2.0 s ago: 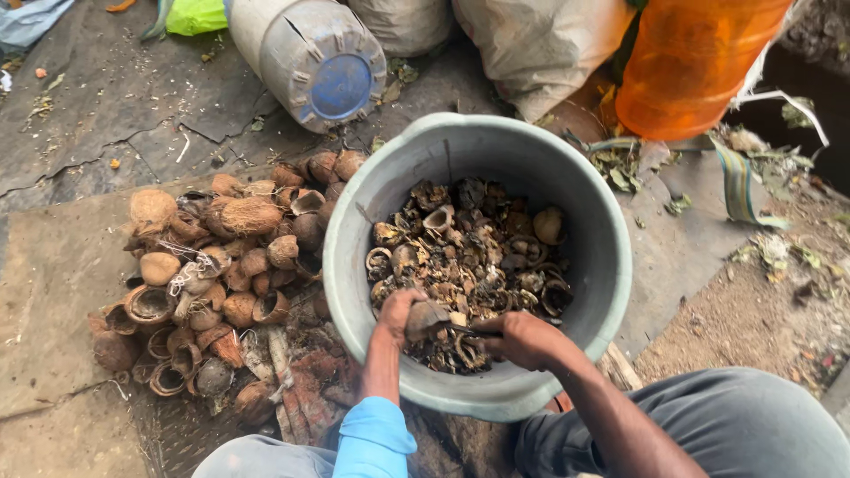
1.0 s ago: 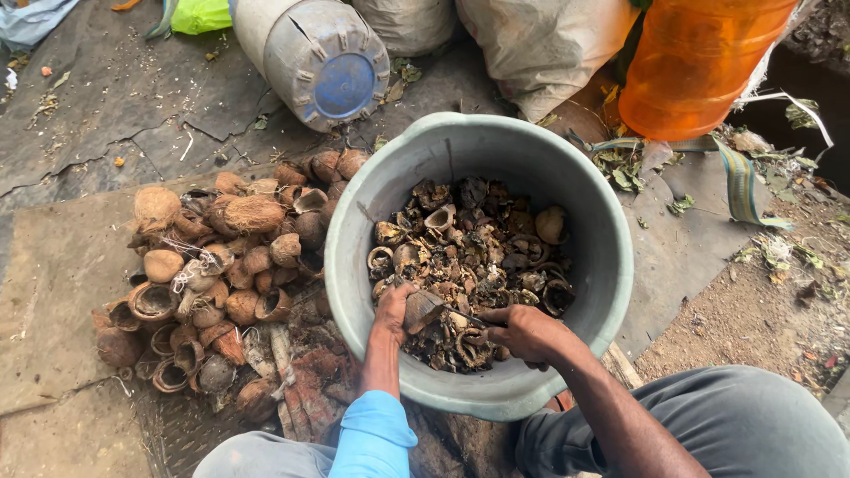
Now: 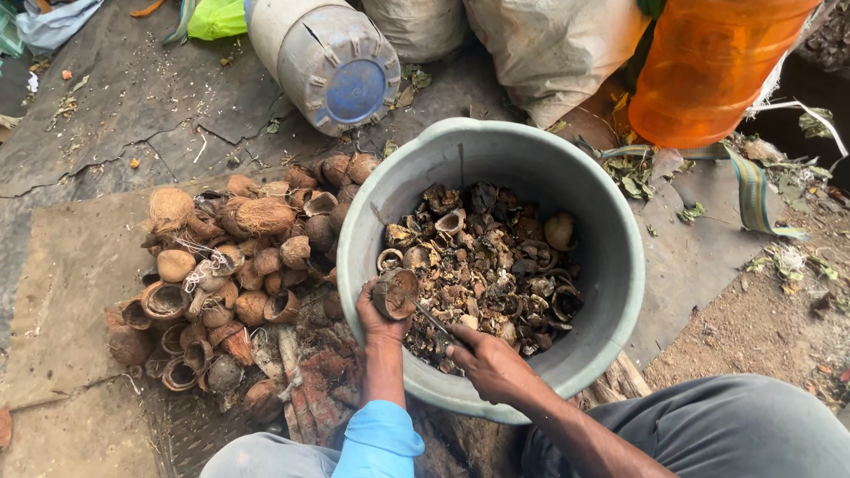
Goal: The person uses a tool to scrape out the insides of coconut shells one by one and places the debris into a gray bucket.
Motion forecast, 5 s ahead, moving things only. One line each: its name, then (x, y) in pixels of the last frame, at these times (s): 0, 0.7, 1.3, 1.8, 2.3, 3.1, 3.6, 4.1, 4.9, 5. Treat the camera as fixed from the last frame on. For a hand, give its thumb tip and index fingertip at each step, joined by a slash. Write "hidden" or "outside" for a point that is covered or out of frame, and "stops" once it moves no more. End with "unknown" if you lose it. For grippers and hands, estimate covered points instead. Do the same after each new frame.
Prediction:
metal knife: (437, 323) (437, 319) (435, 320) (435, 317) (439, 318) (442, 306) (437, 313) (443, 317) (449, 308) (449, 316)
dark brown coconut shell half: (396, 293) (409, 297) (403, 296) (404, 298) (407, 299) (399, 295) (405, 297) (414, 300) (391, 293) (393, 293)
left hand: (373, 279)/(387, 268) (389, 282)/(405, 276) (380, 279)/(398, 272) (382, 280)/(401, 273) (390, 280)/(401, 276) (376, 280)/(388, 273) (383, 279)/(398, 274) (399, 284)/(404, 280) (363, 284)/(380, 269) (366, 284)/(384, 270)
right hand: (446, 348)/(443, 329) (451, 351)/(446, 323) (452, 352)/(451, 330) (454, 354)/(452, 329) (466, 352)/(453, 324) (464, 347)/(461, 319) (457, 349)/(454, 322) (468, 352)/(452, 322) (464, 341)/(466, 320) (461, 337)/(463, 316)

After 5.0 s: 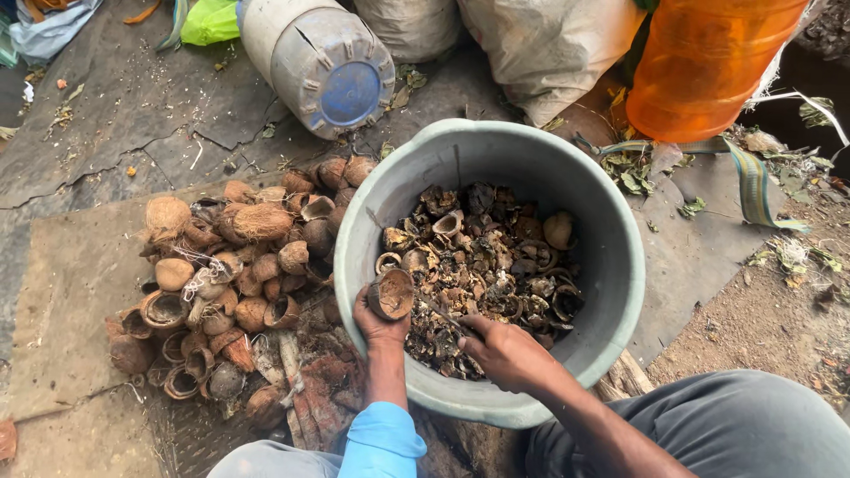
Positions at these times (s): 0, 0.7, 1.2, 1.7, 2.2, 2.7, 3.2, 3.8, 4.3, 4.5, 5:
metal knife: (448, 317) (460, 315) (455, 318) (460, 320) (486, 290) (487, 327) (473, 332) (419, 277) (469, 288) (469, 276) (403, 257)
dark brown coconut shell half: (392, 295) (408, 302) (409, 308) (407, 297) (389, 279) (269, 340) hidden hidden hidden hidden hidden
tan coconut shell half with dried flesh: (282, 313) (282, 313) (282, 313) (282, 313) (282, 313) (282, 313) (282, 313) (282, 313) (282, 313) (264, 318) (342, 296)
left hand: (365, 286)/(382, 272) (389, 283)/(403, 280) (392, 286)/(408, 285) (386, 279)/(400, 276) (367, 272)/(358, 261) (221, 333)/(241, 312) outside outside (296, 315)/(277, 316) (281, 317)/(266, 320) (358, 316)/(337, 303)
right hand: (460, 339)/(462, 317) (472, 328)/(469, 311) (484, 334)/(475, 322) (478, 343)/(475, 325) (505, 323)/(505, 301) (493, 346)/(496, 328) (476, 348)/(485, 321) (442, 314)/(446, 307) (491, 327)/(493, 313) (485, 317)/(491, 303) (398, 310)/(417, 296)

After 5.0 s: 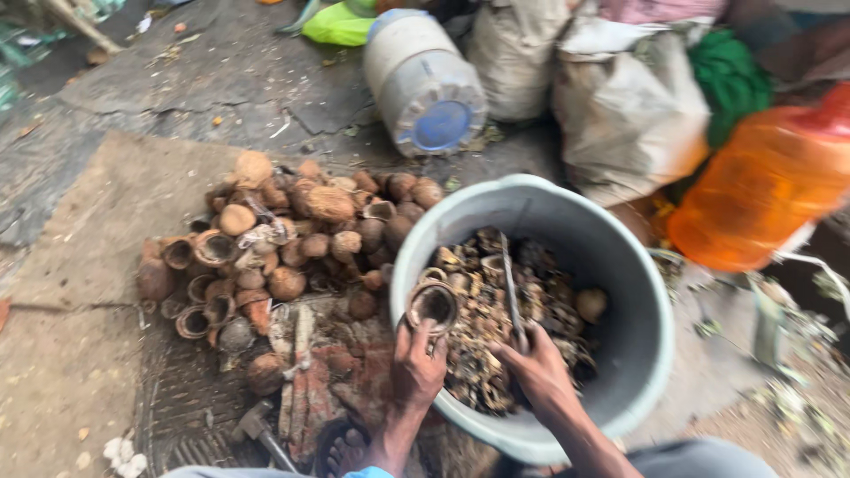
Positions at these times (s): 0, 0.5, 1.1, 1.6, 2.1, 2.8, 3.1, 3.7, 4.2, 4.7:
metal knife: (513, 299) (540, 279) (542, 421) (540, 419) (523, 422) (534, 410) (525, 409) (540, 391) (523, 404) (532, 403)
tan coconut shell half with dried flesh: (432, 307) (490, 337) (479, 341) (495, 351) (477, 345) (499, 353) (493, 348) stops
left hand: (445, 333)/(432, 313) (451, 327)/(491, 325) (463, 321)/(482, 311) (485, 329)/(492, 322) (467, 328)/(471, 320) (490, 335)/(505, 326) (482, 335)/(489, 323) (478, 322)/(492, 325) (486, 332)/(491, 329) (481, 328)/(487, 320)
right hand: (491, 345)/(508, 339) (523, 344)/(533, 327) (572, 469)/(571, 441) (574, 447)/(570, 441) (535, 454)/(541, 459) (562, 442)/(559, 444) (536, 436)/(534, 440) (580, 426)/(574, 417) (552, 443)/(547, 438) (552, 435)/(542, 431)

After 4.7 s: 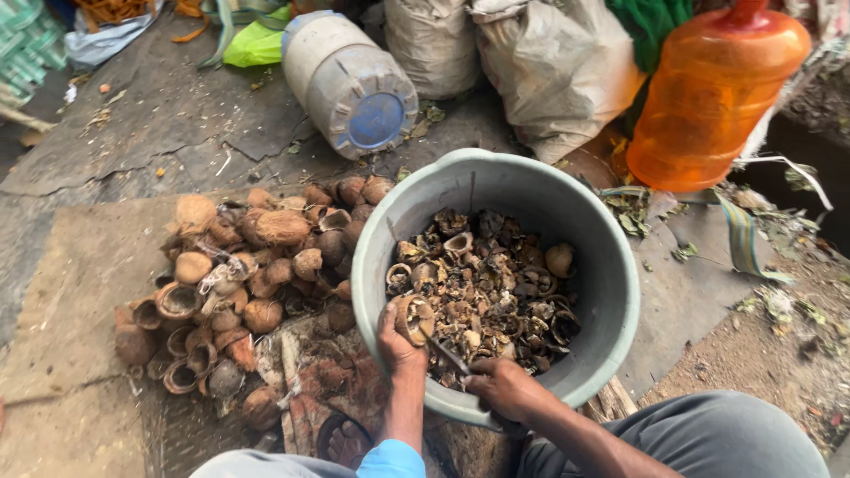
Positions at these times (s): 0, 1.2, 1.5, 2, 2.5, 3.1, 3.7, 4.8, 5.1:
metal knife: (449, 356) (444, 361) (462, 358) (449, 372) (440, 372) (446, 361) (460, 355) (445, 367) (443, 369)
left hand: (390, 305)/(399, 296) (389, 311)/(400, 302) (395, 306)/(410, 300) (386, 307)/(407, 298) (390, 309)/(408, 298) (393, 309)/(405, 298) (395, 313)/(394, 298) (404, 312)/(415, 305) (406, 312)/(414, 304)
right hand: (468, 377)/(467, 377) (468, 384)/(464, 378) (496, 379)/(492, 373) (475, 395)/(474, 386) (464, 398)/(462, 392) (459, 370)/(456, 356) (495, 377)/(486, 361) (467, 392)/(461, 386) (460, 390)/(455, 388)

